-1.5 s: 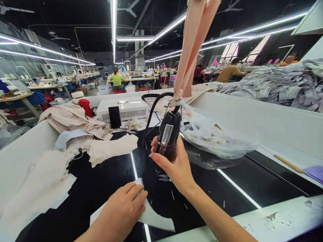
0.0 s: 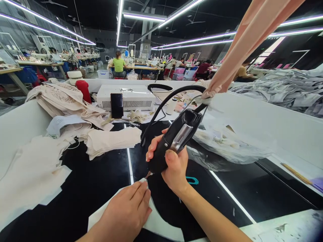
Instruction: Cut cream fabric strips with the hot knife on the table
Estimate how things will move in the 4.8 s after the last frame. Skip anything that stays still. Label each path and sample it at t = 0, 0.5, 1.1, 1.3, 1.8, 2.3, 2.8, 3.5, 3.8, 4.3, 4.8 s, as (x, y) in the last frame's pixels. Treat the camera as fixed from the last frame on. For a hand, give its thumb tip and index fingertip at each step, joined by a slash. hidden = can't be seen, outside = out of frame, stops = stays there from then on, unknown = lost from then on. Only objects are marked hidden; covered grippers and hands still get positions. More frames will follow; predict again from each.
black hot knife cutter: (174, 140) (174, 139) (173, 141) (173, 141) (175, 138) (175, 141) (174, 141) (172, 142) (171, 143) (173, 138) (220, 159)
curved cream fabric piece: (150, 216) (150, 216) (150, 216) (150, 216) (149, 215) (149, 216) (149, 217) (149, 217) (149, 218) (145, 212) (114, 196)
left hand: (152, 206)/(150, 191) (151, 205)/(150, 191) (150, 204)/(149, 191) (150, 204)/(149, 191) (150, 204)/(148, 190) (149, 204)/(148, 190) (149, 204)/(148, 190) (148, 200)/(148, 189) (149, 200)/(147, 189) (142, 196)/(144, 186) (158, 226)/(161, 214)
right hand: (166, 149)/(164, 137) (166, 148)/(165, 137) (165, 153)/(162, 140) (164, 153)/(161, 140) (166, 149)/(163, 137) (162, 152)/(161, 138) (161, 151)/(160, 136) (157, 153)/(158, 139) (159, 156)/(158, 142) (152, 152)/(161, 140) (192, 173)/(201, 154)

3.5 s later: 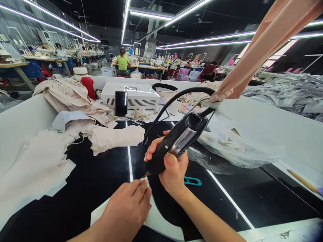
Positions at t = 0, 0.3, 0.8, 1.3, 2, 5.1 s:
black hot knife cutter: (177, 142) (177, 143) (181, 139) (237, 166) (234, 173) (207, 167)
curved cream fabric piece: (152, 215) (152, 215) (148, 210) (118, 192) (118, 192) hidden
left hand: (152, 198)/(150, 188) (152, 198)/(150, 188) (145, 194)/(147, 184) (161, 224)/(164, 213) (168, 231)/(164, 208) unknown
right hand: (166, 151)/(165, 138) (167, 155)/(165, 141) (161, 151)/(169, 139) (202, 173)/(210, 155) (206, 183)/(209, 161) (291, 191)/(299, 188)

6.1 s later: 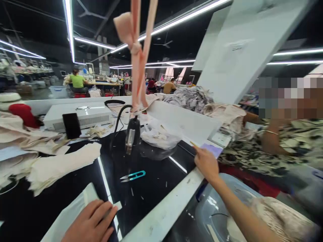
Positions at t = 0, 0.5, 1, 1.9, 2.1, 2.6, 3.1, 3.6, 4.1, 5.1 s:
black hot knife cutter: (132, 140) (132, 140) (144, 146) (145, 154) (146, 154) (147, 153) (138, 153) (138, 154) (145, 154) (151, 155)
curved cream fabric piece: (78, 207) (71, 216) stops
left hand: (112, 224)/(118, 211) (114, 220)/(118, 204) (114, 220)/(117, 206) (111, 220)/(113, 212) (109, 220)/(113, 213) (107, 216)/(111, 212) (108, 217)/(111, 213) (108, 217)/(111, 211) (107, 217)/(111, 212) (105, 216)/(109, 218)
right hand: (190, 148)/(190, 146) (148, 152)/(155, 120) (112, 161)/(127, 148) (115, 166)/(127, 152) (115, 167)/(128, 150) (116, 168)/(126, 146) (105, 167)/(117, 151) (106, 168)/(118, 151) (114, 165)/(124, 148) (118, 167)/(128, 149)

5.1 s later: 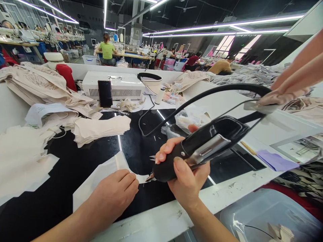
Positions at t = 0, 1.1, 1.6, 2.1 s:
black hot knife cutter: (201, 147) (180, 127) (173, 133) (172, 133)
curved cream fabric piece: (104, 174) (128, 181) (120, 194) (119, 195)
left hand: (135, 186)/(138, 189) (117, 189)/(120, 200) (125, 179)/(134, 166) (126, 182)/(132, 167)
right hand: (172, 152)/(188, 133) (162, 132)/(174, 120) (155, 141)/(167, 125) (151, 142)/(163, 124)

